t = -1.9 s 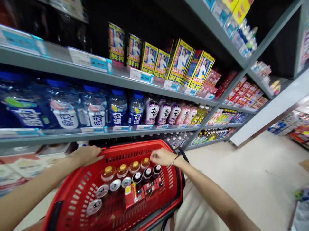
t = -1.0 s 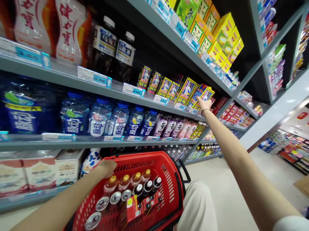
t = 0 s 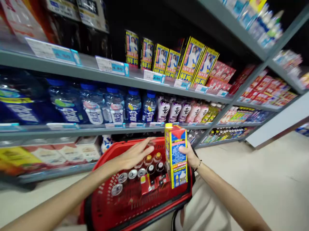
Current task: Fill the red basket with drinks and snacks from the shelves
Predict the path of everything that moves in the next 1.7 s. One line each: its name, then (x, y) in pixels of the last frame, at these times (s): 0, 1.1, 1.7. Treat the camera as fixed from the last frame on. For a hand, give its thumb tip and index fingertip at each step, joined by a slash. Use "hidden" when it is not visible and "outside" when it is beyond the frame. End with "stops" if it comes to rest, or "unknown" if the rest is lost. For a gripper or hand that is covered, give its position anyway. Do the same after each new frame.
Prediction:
yellow and blue coconut milk carton: (177, 156) (155, 166) (158, 166)
left hand: (152, 147)/(155, 143) (154, 143)/(147, 145) (144, 133)/(149, 145)

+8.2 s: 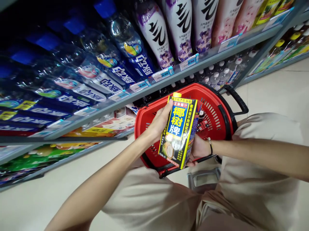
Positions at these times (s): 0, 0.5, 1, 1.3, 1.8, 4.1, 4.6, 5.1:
yellow and blue coconut milk carton: (180, 132) (176, 125) (180, 126) (185, 132) (176, 135) hidden (185, 138) (181, 135)
left hand: (174, 100)/(183, 109) (169, 101)/(163, 109) (169, 100)/(167, 103) (171, 107)/(170, 107) (161, 127)/(165, 111) (181, 143)/(177, 140) unknown
right hand: (178, 129)/(176, 156) (185, 114)/(173, 121) (185, 112)/(172, 123) (182, 116)/(173, 130) (176, 119)/(168, 130) (173, 127)/(177, 135) (176, 127)/(183, 135) (180, 129)/(182, 133)

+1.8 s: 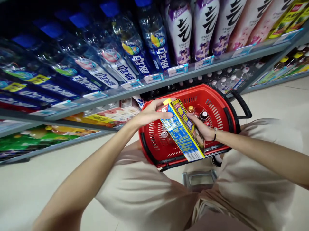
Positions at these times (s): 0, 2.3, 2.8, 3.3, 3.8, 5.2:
yellow and blue coconut milk carton: (182, 130) hidden (189, 135) (183, 133) (175, 133) (175, 133)
left hand: (175, 117)/(177, 104) (182, 141)/(177, 138) unknown
right hand: (184, 114)/(176, 124) (181, 122)/(184, 130) (184, 122)/(190, 130) (186, 125)/(188, 129) (195, 126)/(196, 129) unknown

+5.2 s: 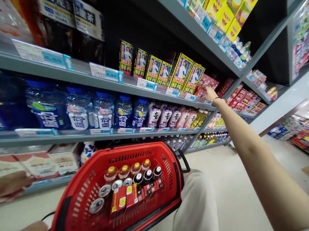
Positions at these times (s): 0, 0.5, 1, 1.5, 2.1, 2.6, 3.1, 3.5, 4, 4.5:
red multipack of small milk boxes: (209, 83) (208, 84) (188, 108) (150, 157) (146, 150) (145, 159) (143, 158) (147, 152) (147, 154) (148, 155)

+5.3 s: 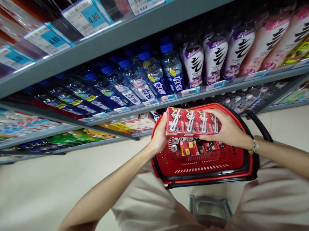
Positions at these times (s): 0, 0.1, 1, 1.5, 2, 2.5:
red multipack of small milk boxes: (192, 123) (192, 124) (177, 148) stops
left hand: (168, 109)/(179, 112) (169, 110)/(181, 114) (174, 153)/(177, 130) (176, 155)/(180, 139) (178, 154)/(182, 138) (172, 151)/(175, 139)
right hand: (199, 138)/(202, 113) (199, 139)/(201, 115) (189, 155)/(190, 150) (201, 154)/(207, 156) (206, 150)/(213, 151) (209, 150)/(219, 151)

